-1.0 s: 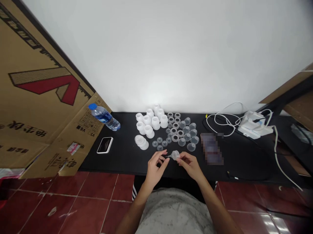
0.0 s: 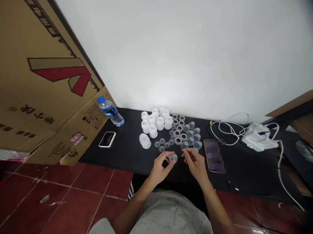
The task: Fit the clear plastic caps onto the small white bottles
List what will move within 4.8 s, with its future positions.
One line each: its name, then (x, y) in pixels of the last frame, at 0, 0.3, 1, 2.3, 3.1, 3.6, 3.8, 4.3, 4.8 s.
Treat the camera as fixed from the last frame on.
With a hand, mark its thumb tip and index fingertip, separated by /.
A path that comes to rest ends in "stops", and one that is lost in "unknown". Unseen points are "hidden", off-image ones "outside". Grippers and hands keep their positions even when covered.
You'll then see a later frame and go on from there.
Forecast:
small white bottle: (153, 131) (153, 131) (185, 149) (182, 162) (183, 158) (181, 158) (180, 160) (183, 162) (176, 163)
clear screw collar with nozzle: (173, 158) (173, 160) (171, 157) (172, 157) (171, 156) (170, 155) (170, 157) (171, 160) (165, 161)
left hand: (173, 160)/(174, 154) (173, 162)/(172, 157) (173, 161)/(168, 156) (173, 159)/(173, 152) (171, 159)/(171, 151) (170, 157)/(170, 150) (172, 161)/(171, 153) (172, 161)/(171, 155) (176, 171)/(174, 153)
right hand: (184, 151)/(181, 152) (168, 141)/(165, 136) (184, 148)/(187, 141) (177, 166)/(180, 151) (184, 157)/(184, 157) (186, 155)/(184, 154) (187, 153)/(185, 163) (184, 161)/(186, 159) (185, 157)/(180, 164)

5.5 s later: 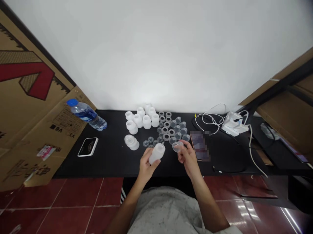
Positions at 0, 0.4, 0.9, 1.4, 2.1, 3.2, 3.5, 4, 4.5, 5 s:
small white bottle: (157, 153) (156, 155) (157, 157) (159, 157) (156, 138) (138, 136) stops
clear screw collar with nozzle: (151, 161) (166, 149) (167, 152) (168, 151) (162, 137) (136, 132) stops
clear dome cap: (177, 147) (172, 147) (172, 151) (173, 150) (166, 136) (135, 131) stops
clear screw collar ring: (166, 137) (166, 137) (166, 137) (166, 137) (166, 137) (166, 137) (166, 137) (163, 145) (161, 153) (160, 149)
clear silicone nozzle: (160, 139) (160, 139) (160, 139) (160, 139) (160, 139) (160, 139) (160, 139) (160, 139) (165, 145) (171, 150)
left hand: (160, 160)/(158, 152) (161, 158)/(156, 151) (161, 158)/(155, 153) (161, 159)/(158, 153) (166, 162)/(166, 165) (166, 161)/(166, 167) (166, 160)/(166, 167) (159, 155)/(159, 161) (163, 158)/(163, 154) (159, 153)/(160, 154)
right hand: (180, 146)/(179, 142) (175, 151)/(174, 143) (173, 151)/(174, 148) (171, 150)/(172, 147) (156, 142)/(158, 131) (163, 130)/(162, 131) (167, 136)/(167, 137) (166, 147)/(165, 149) (161, 142)/(160, 140) (172, 152)/(172, 150)

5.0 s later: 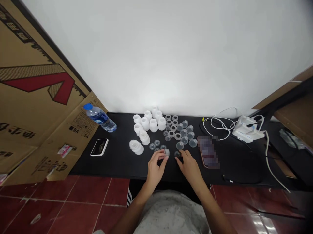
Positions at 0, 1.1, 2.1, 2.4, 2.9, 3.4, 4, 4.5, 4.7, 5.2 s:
small white bottle: (162, 124) (162, 124) (162, 124) (162, 124) (162, 124) (162, 123) (177, 160) (179, 160) (179, 156) (177, 156)
clear screw collar ring: (167, 153) (169, 156) (168, 156) (169, 156) (170, 160) (170, 161) (167, 154) (167, 157) (166, 154) (166, 155)
clear silicone nozzle: (178, 154) (171, 157) (170, 158) (168, 158) (167, 160) (167, 161) (163, 155) stops
left hand: (166, 157)/(166, 157) (169, 161)/(167, 152) (171, 161)/(167, 154) (171, 162)/(167, 156) (172, 163)/(171, 156) (171, 163)/(171, 162) (168, 157)/(166, 152) (168, 157)/(166, 158) (167, 159)/(165, 150) (166, 158)/(165, 151)
right hand: (179, 156)/(178, 153) (173, 163)/(172, 152) (172, 164)/(170, 146) (173, 164)/(169, 150) (180, 148)/(178, 144) (159, 124)/(164, 118) (176, 165)/(175, 152) (174, 164)/(177, 156) (181, 161)/(181, 151) (183, 154)/(180, 153)

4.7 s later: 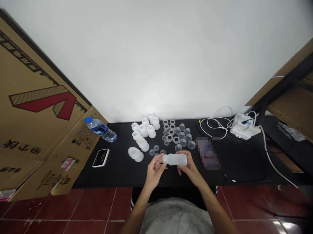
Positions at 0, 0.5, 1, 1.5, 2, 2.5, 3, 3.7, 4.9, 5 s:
small white bottle: (177, 159) (176, 159) (176, 160) (176, 160) (175, 163) (161, 165) (167, 182) (166, 180) (161, 167) (162, 167)
clear dome cap: (179, 148) (179, 148) (179, 148) (179, 148) (179, 148) (179, 148) (179, 148) (178, 148) (175, 160) (175, 160)
clear screw collar ring: (165, 159) (164, 159) (164, 159) (164, 160) (164, 165) (155, 166) (168, 164) (166, 164) (170, 162) (171, 162)
clear silicone nozzle: (161, 159) (161, 159) (161, 159) (161, 161) (160, 167) (150, 167) (169, 158) (166, 159) (174, 160) (174, 160)
left hand: (166, 163)/(164, 155) (165, 162)/(163, 155) (165, 162)/(163, 156) (165, 164)/(163, 157) (167, 169)/(165, 163) (166, 168)/(164, 159) (171, 176)/(171, 179) (168, 177)/(167, 169) (165, 169)/(163, 162) (166, 170)/(165, 160)
right hand: (179, 163)/(179, 154) (180, 157)/(179, 156) (181, 156)/(180, 159) (178, 157)/(178, 158) (180, 161)/(177, 161) (170, 165)/(172, 173) (175, 160)/(170, 165) (180, 152)/(178, 149) (175, 161)/(177, 160) (176, 160)/(177, 158)

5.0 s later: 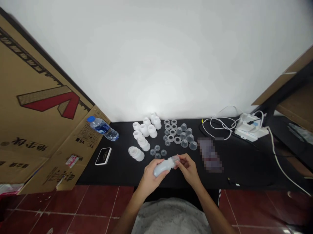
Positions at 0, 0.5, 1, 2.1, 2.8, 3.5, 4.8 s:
small white bottle: (162, 168) (146, 169) (143, 156) (142, 153) stops
clear dome cap: (176, 161) (143, 164) (141, 153) (139, 150) stops
clear screw collar ring: (171, 162) (144, 165) (142, 154) (140, 151) stops
clear screw collar ring: (178, 140) (178, 140) (178, 140) (170, 157) (164, 162) (164, 162) (166, 165)
clear silicone nozzle: (157, 156) (157, 156) (157, 156) (158, 156) (163, 162) (164, 163) (166, 165)
left hand: (166, 170)/(165, 161) (150, 172)/(145, 165) (146, 159)/(139, 156) (159, 160)/(161, 156) (164, 167)/(165, 157) (167, 165)/(164, 161) (170, 167)/(167, 161)
right hand: (177, 161)/(177, 159) (179, 158)/(176, 159) (175, 159)/(174, 161) (169, 160)/(169, 160) (167, 166)/(165, 166) (168, 162)/(168, 164) (168, 163)/(169, 166)

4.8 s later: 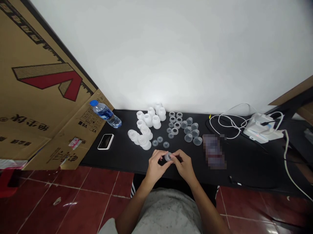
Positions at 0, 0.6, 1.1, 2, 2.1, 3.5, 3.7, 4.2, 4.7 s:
small white bottle: (156, 122) (156, 122) (156, 122) (156, 122) (156, 122) (176, 153) stops
clear screw collar ring: (168, 157) (168, 156) (168, 157) (164, 155) (163, 154) (161, 150) (163, 151) (162, 155) (163, 153)
clear silicone nozzle: (168, 157) (168, 157) (168, 157) (165, 155) (164, 154) (157, 151) (158, 151) stops
left hand: (172, 160)/(169, 153) (171, 159)/(169, 154) (171, 159)/(170, 154) (165, 157)/(164, 153) (164, 156)/(163, 152) (161, 152)/(159, 149) (162, 152)/(159, 147) (161, 152)/(158, 158) (163, 156)/(160, 145)
right hand: (171, 155)/(171, 158) (172, 154)/(172, 157) (172, 154)/(172, 156) (155, 124)/(156, 115) (154, 123)/(155, 115) (180, 155)/(181, 148) (179, 158)/(180, 147) (178, 161)/(180, 150) (179, 157)/(181, 149)

